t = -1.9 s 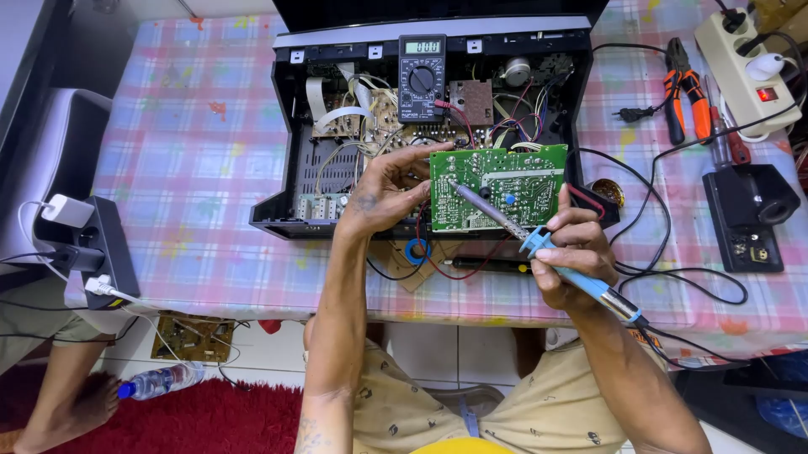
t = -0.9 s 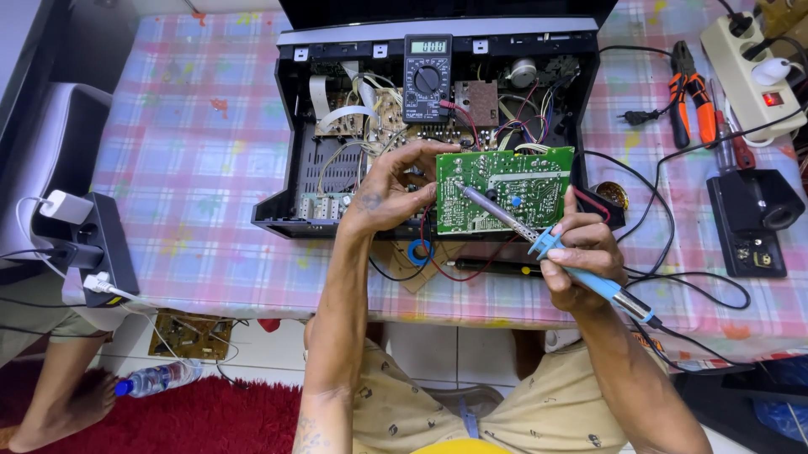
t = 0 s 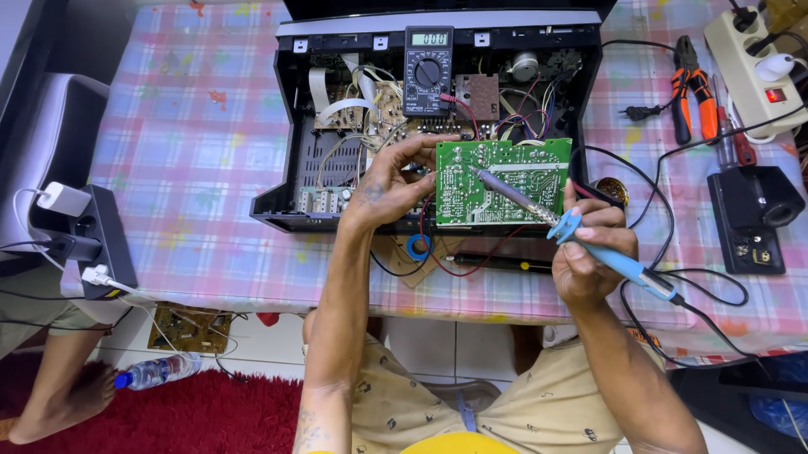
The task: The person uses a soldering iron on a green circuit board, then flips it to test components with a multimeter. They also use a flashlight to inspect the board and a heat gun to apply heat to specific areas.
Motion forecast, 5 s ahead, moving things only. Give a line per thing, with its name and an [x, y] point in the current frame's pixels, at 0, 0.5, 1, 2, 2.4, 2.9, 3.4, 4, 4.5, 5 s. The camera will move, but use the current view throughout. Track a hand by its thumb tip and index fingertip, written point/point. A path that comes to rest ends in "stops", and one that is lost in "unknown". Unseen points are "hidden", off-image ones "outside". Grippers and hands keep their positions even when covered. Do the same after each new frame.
blue soldering iron: [573, 232] [573, 223] [593, 200] [576, 218] [576, 219] [556, 224] [555, 227] [549, 229] stops
black and yellow desoldering pump: [505, 262] [505, 262] [505, 262] [520, 259] [491, 288] [387, 262] [353, 262] [349, 227] [390, 148] [405, 155]
left hand: [453, 173]/[456, 135] [424, 170]/[445, 137] [450, 201]/[444, 155] [505, 270]/[513, 263] [469, 292]/[479, 283] [368, 281]/[394, 260] [354, 276]/[381, 285] [322, 228]/[372, 244] [375, 139]/[395, 135] [388, 149]/[412, 142]
right hand: [568, 241]/[582, 235] [569, 232]/[581, 226] [598, 209]/[610, 204] [578, 220]/[586, 222] [577, 224]/[584, 224] [553, 233]/[564, 230] [551, 236]/[559, 231] [542, 238]/[551, 234] [545, 240]/[551, 234] [538, 239]/[545, 234]

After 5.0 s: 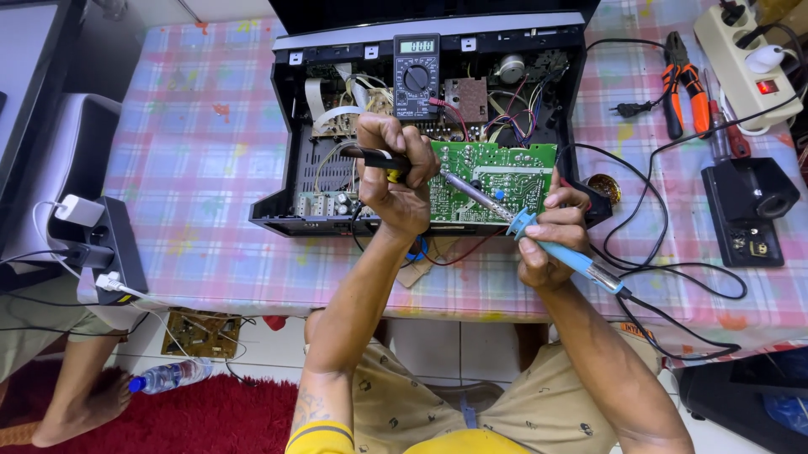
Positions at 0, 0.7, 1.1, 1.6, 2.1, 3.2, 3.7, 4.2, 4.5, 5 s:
blue soldering iron: [530, 230] [538, 230] [528, 229] [528, 230] [529, 232] [533, 231] [530, 230] [533, 230] [537, 232] [549, 229]
black and yellow desoldering pump: [385, 160] [317, 208] [349, 298] [357, 279] [346, 285] [354, 207] [383, 158] [407, 169] [358, 186] [406, 155]
left hand: [369, 155]/[393, 147] [310, 227]/[342, 203] [343, 341]/[381, 334] [322, 298]/[379, 315] [348, 290]/[369, 329] [316, 211]/[361, 194] [361, 157]/[389, 148] [378, 172]/[421, 147] [307, 228]/[371, 164] [427, 160]/[432, 134]
right hand: [523, 238]/[531, 233] [532, 240]/[540, 233] [519, 237]/[529, 233] [521, 238]/[527, 235] [523, 239]/[529, 235] [528, 238]/[536, 234] [525, 237]/[531, 232] [529, 237]/[533, 231] [534, 242]/[541, 234] [548, 238]/[556, 230]

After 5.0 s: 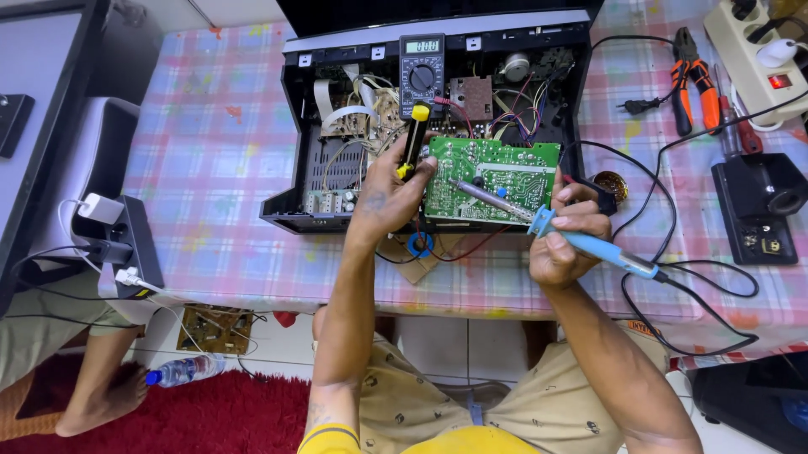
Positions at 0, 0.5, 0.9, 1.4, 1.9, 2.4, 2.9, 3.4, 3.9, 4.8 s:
blue soldering iron: [552, 226] [572, 167] [597, 133] [566, 139] [579, 155] [588, 159] [586, 162] [591, 159] [707, 114] outside
black and yellow desoldering pump: [410, 154] [404, 167] [403, 170] [404, 172] [399, 166] [405, 155] [404, 156] [406, 160] stops
left hand: [431, 158]/[436, 133] [433, 168]/[438, 144] [431, 170]/[430, 142] [431, 173]/[433, 145] [425, 178]/[430, 168] [436, 178]/[429, 172] [444, 179]/[435, 170] [444, 177]/[435, 174] [427, 176]/[425, 173] [431, 175]/[429, 173]
right hand: [551, 235]/[560, 227] [569, 184]/[598, 165] [624, 131]/[608, 127] [595, 137]/[571, 125] [613, 157]/[590, 136] [620, 162]/[601, 139] [617, 166]/[606, 141] [630, 163]/[607, 136] [731, 134]/[721, 107] outside

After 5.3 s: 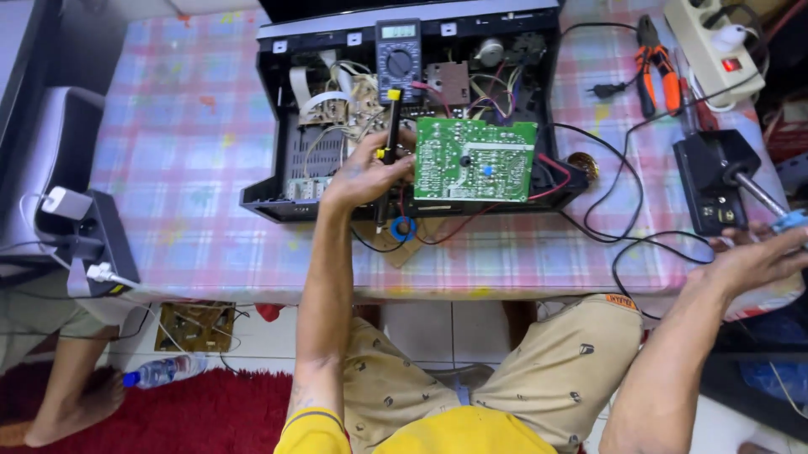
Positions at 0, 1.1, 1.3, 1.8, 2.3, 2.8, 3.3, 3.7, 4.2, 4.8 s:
blue soldering iron: [785, 219] [746, 187] stops
green circuit board with heatsink: [473, 160] [472, 138] [469, 138] [460, 146] [463, 123] [471, 129] [475, 139] [474, 141] [469, 141] [469, 150]
black and yellow desoldering pump: [390, 151] [386, 148] [382, 144] [384, 142] [386, 137] [403, 146] [433, 175] [432, 173] [432, 174] [416, 167]
left hand: [416, 157]/[418, 147] [420, 148]/[424, 132] [418, 144]/[419, 125] [420, 139]/[420, 128] [424, 135]/[418, 135] [435, 144]/[425, 129] [441, 176]/[447, 162] [443, 175]/[444, 166] [443, 174]/[442, 167] [437, 166]/[430, 168]
right hand: [805, 227]/[802, 225] [482, 189]/[479, 104] [491, 176]/[480, 100] [502, 137]/[464, 124] [468, 156]/[485, 72] [464, 173]/[480, 92] [466, 184]/[475, 103] [466, 184]/[473, 103] [461, 187]/[467, 106] [456, 191]/[460, 111]

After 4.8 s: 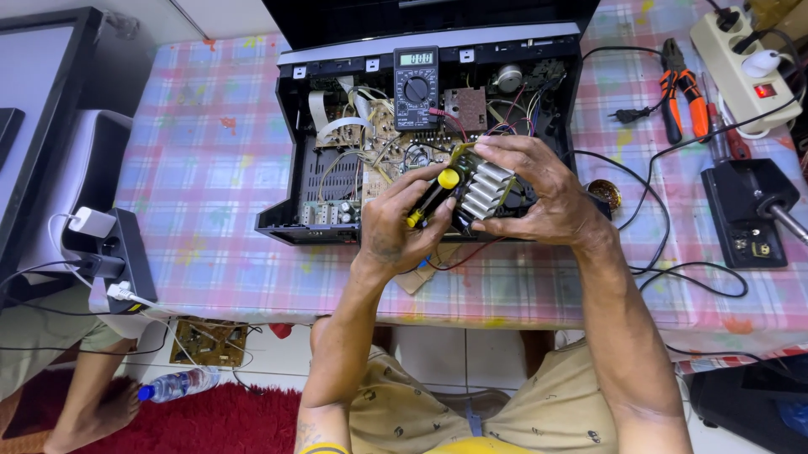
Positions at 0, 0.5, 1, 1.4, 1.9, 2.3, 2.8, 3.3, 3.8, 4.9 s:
green circuit board with heatsink: [485, 185] [483, 182] [483, 183] [485, 181] [483, 180] [481, 179] [480, 180] [497, 166] [472, 185] [475, 187]
black and yellow desoldering pump: [429, 202] [426, 206] [425, 203] [426, 202] [425, 210] [422, 210] [405, 211] [384, 192] [396, 202] [408, 209]
left hand: [452, 201]/[444, 202] [447, 200]/[441, 199] [451, 200]/[443, 201] [454, 196]/[445, 197] [455, 199]/[445, 192] [456, 205]/[444, 193] [441, 215]/[442, 187] [417, 194]/[417, 172] [429, 205]/[423, 190] [437, 207]/[433, 209]
right hand: [471, 226]/[475, 147] [472, 226]/[475, 145] [470, 226]/[474, 146] [472, 224]/[477, 142] [473, 224]/[479, 143] [473, 223]/[479, 143] [476, 222]/[481, 142] [482, 207]/[507, 130] [459, 225]/[480, 157] [464, 230]/[478, 167]

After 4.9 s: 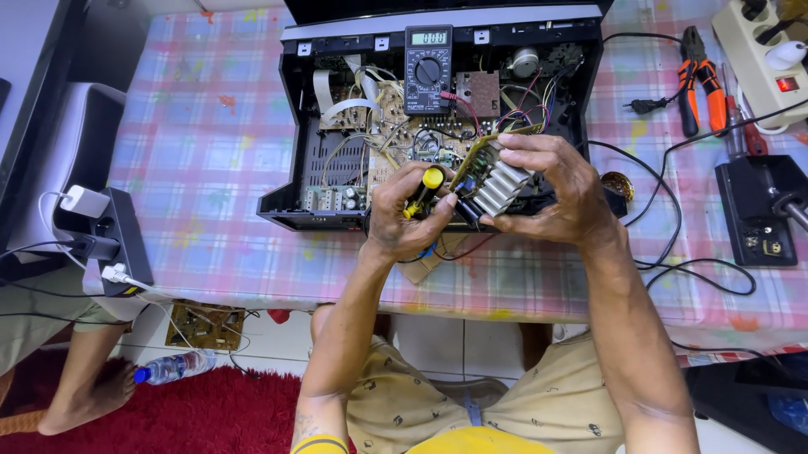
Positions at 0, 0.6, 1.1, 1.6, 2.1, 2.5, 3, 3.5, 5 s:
green circuit board with heatsink: [494, 175] [487, 166] [486, 173] [485, 173] [483, 171] [484, 182] [490, 189] [512, 184] [516, 184]
black and yellow desoldering pump: [422, 197] [413, 180] [412, 180] [412, 184] [412, 177] [421, 176] [430, 181] [395, 176] [405, 207]
left hand: [452, 195]/[448, 198] [445, 177]/[441, 174] [445, 182]/[442, 179] [450, 183]/[447, 180] [448, 179]/[443, 173] [452, 180]/[451, 176] [457, 188]/[457, 183] [431, 178]/[430, 164] [415, 199]/[428, 192]
right hand: [481, 220]/[498, 155] [473, 208]/[500, 144] [470, 216]/[503, 167] [469, 217]/[505, 169] [467, 213]/[505, 175] [471, 220]/[497, 159] [476, 224]/[494, 159] [511, 221]/[527, 154] [611, 186]/[609, 188]

